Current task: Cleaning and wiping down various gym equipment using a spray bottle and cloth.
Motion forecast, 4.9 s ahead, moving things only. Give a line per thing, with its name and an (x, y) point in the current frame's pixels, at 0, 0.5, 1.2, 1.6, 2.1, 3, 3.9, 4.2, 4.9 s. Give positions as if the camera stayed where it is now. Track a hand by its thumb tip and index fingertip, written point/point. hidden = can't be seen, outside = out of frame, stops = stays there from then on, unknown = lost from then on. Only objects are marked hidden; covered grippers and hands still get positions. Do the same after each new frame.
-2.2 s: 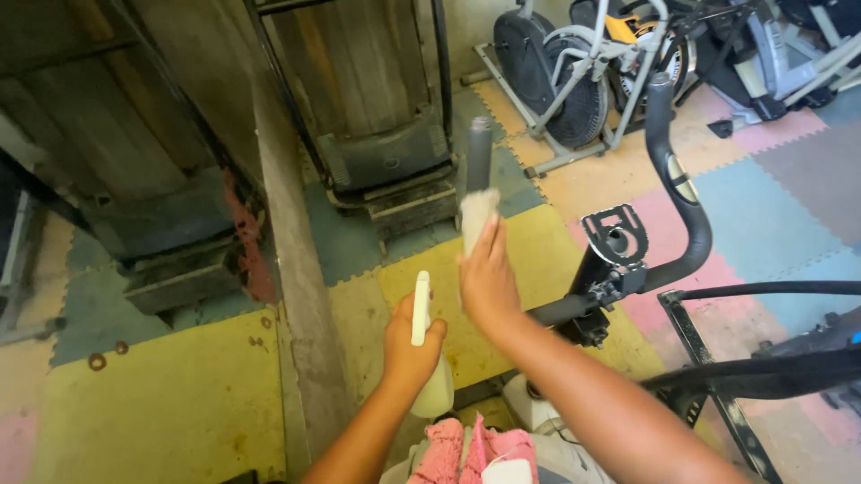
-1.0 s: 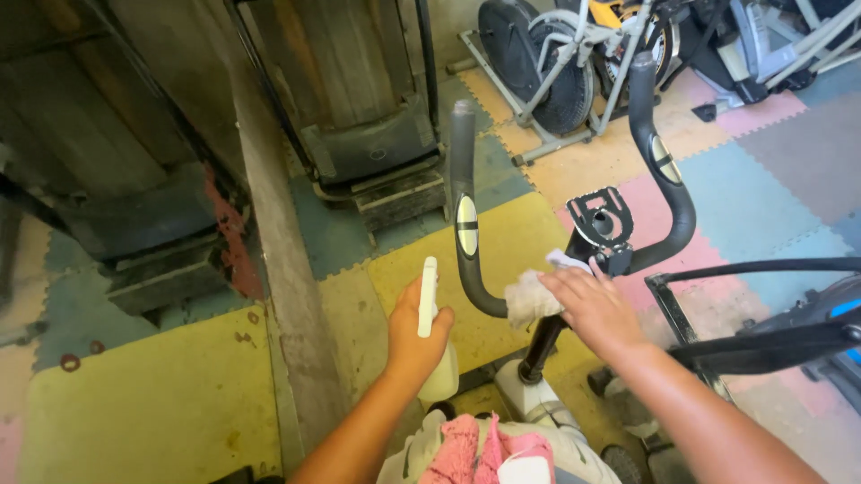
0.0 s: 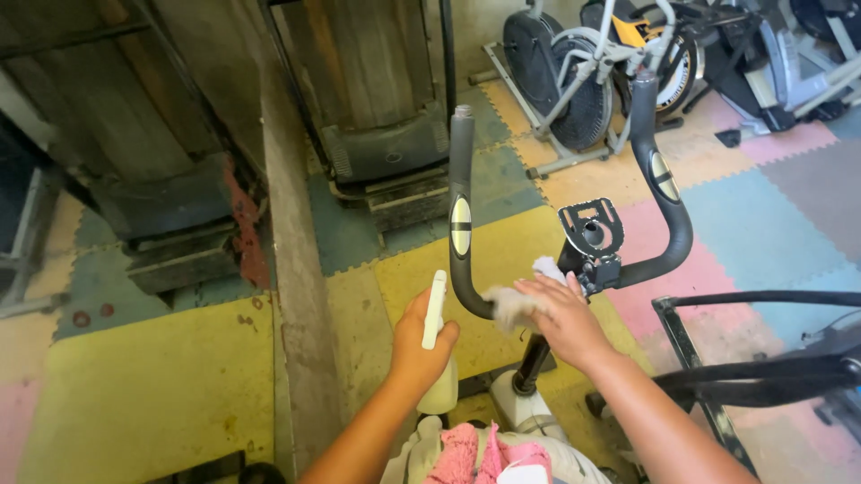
yellowish spray bottle with white nozzle: (435, 346) (445, 358) (456, 282) (445, 258) (431, 253) (433, 255) (457, 276) (474, 281) (517, 285)
pale lavender cleaning cloth: (525, 296) (541, 279) (572, 223) (568, 188) (475, 128) (492, 117) (492, 253) (522, 285) (736, 271)
left hand: (451, 325)/(439, 286) (457, 335)/(442, 298) (480, 257)/(473, 225) (466, 235)/(460, 208) (446, 231)/(440, 199) (450, 235)/(443, 201) (481, 258)/(492, 220) (500, 265)/(504, 229) (549, 272)/(555, 245)
right hand: (532, 315)/(517, 284) (589, 268)/(544, 246) (627, 216)/(590, 187) (610, 187)/(582, 157) (474, 166)/(518, 112) (487, 116)/(501, 106) (474, 305)/(493, 268) (543, 310)/(522, 284) (801, 281)/(771, 242)

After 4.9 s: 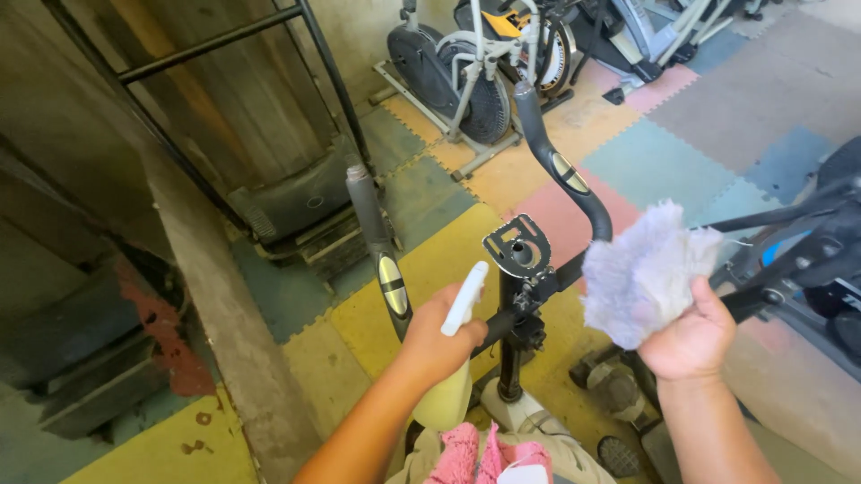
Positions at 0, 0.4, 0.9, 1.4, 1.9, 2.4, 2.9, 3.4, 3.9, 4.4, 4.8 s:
yellowish spray bottle with white nozzle: (451, 350) (474, 341) (461, 330) (458, 323) (459, 317) (452, 317) (469, 332) (498, 340) (477, 324) (469, 327) (460, 324)
pale lavender cleaning cloth: (646, 273) (633, 265) (506, 231) (502, 210) (517, 238) (497, 205) (538, 262) (604, 282) (530, 236) (547, 247) (567, 202)
left hand: (478, 328)/(476, 294) (504, 317)/(502, 301) (486, 308)/(485, 280) (484, 304)/(482, 272) (486, 299)/(486, 267) (476, 298)/(471, 265) (498, 317)/(495, 292) (525, 320)/(526, 296) (502, 303)/(499, 278) (495, 306)/(494, 276) (483, 307)/(480, 271)
right hand: (702, 275)/(667, 236) (678, 275)/(653, 237) (505, 261)/(510, 223) (486, 227)/(507, 196) (506, 282)/(505, 239) (506, 196)/(517, 185) (566, 288)/(558, 260) (636, 287)/(614, 275) (511, 267)/(551, 226) (558, 224)/(557, 222) (561, 216)/(563, 199)

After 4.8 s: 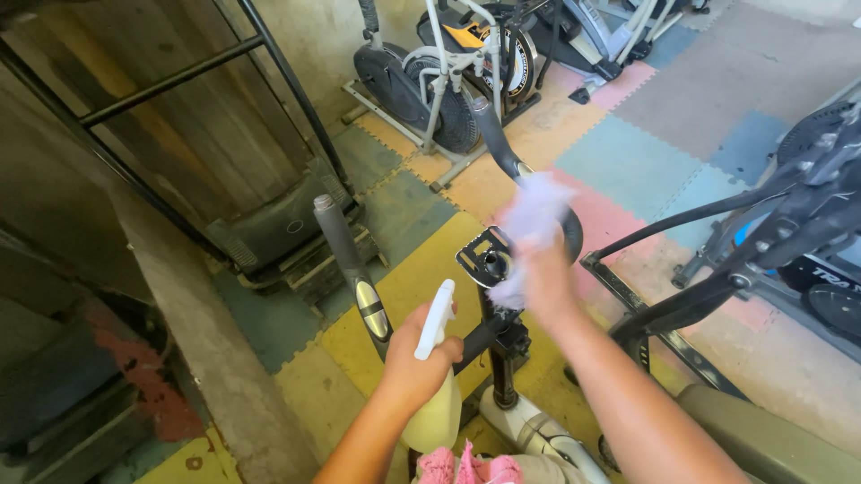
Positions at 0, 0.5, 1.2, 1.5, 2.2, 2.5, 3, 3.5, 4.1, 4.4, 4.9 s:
yellowish spray bottle with white nozzle: (432, 366) (421, 367) (420, 365) (421, 368) (410, 372) (418, 378) (421, 379) (434, 393) (440, 399) (428, 398) (419, 386)
pale lavender cleaning cloth: (531, 229) (470, 277) (475, 255) (474, 261) (488, 282) (486, 285) (496, 300) (544, 351) (549, 338) (475, 278) (479, 277)
left hand: (454, 346)/(449, 307) (445, 346)/(441, 310) (442, 342)/(440, 306) (447, 345)/(445, 312) (434, 348)/(426, 310) (442, 355)/(438, 315) (446, 357)/(447, 327) (461, 370)/(465, 346) (470, 374)/(468, 356) (452, 369)/(454, 341) (443, 364)/(445, 334)
right hand: (526, 244)/(528, 224) (448, 248)/(462, 255) (484, 303)/(477, 258) (472, 293)/(463, 243) (480, 324)/(461, 295) (456, 331)/(443, 301) (453, 341)/(458, 304) (559, 341)/(554, 339) (568, 335)/(557, 320) (470, 317)/(455, 278) (488, 313)/(469, 298)

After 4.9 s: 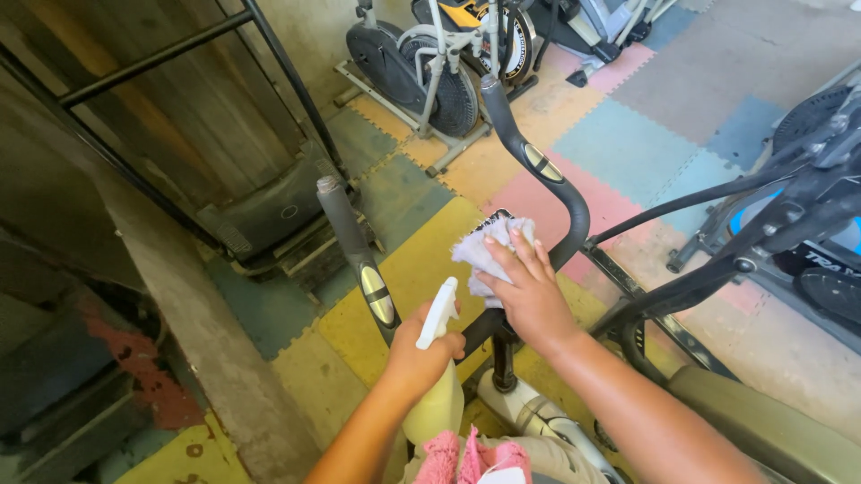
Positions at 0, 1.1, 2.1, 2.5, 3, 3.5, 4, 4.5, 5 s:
yellowish spray bottle with white nozzle: (433, 363) (473, 356) (454, 355) (463, 378) (478, 396) (500, 397) (497, 395) (502, 395) (506, 382)
pale lavender cleaning cloth: (491, 253) (551, 230) (570, 265) (608, 312) (587, 337) (571, 356) (578, 348) (550, 322) (540, 344)
left hand: (457, 340)/(458, 311) (501, 345)/(500, 305) (480, 343)/(493, 298) (496, 379)/(518, 331) (509, 392)/(524, 342) (524, 386)/(526, 350) (517, 383)/(513, 356) (528, 382)/(531, 343) (538, 372)/(543, 328)
right hand: (500, 289)/(481, 275) (554, 225)/(560, 202) (593, 261)/(580, 258) (659, 330)/(640, 301) (531, 303)/(524, 318) (586, 329)/(559, 335) (607, 328)/(574, 324) (563, 316)/(551, 316) (541, 327)/(537, 317)

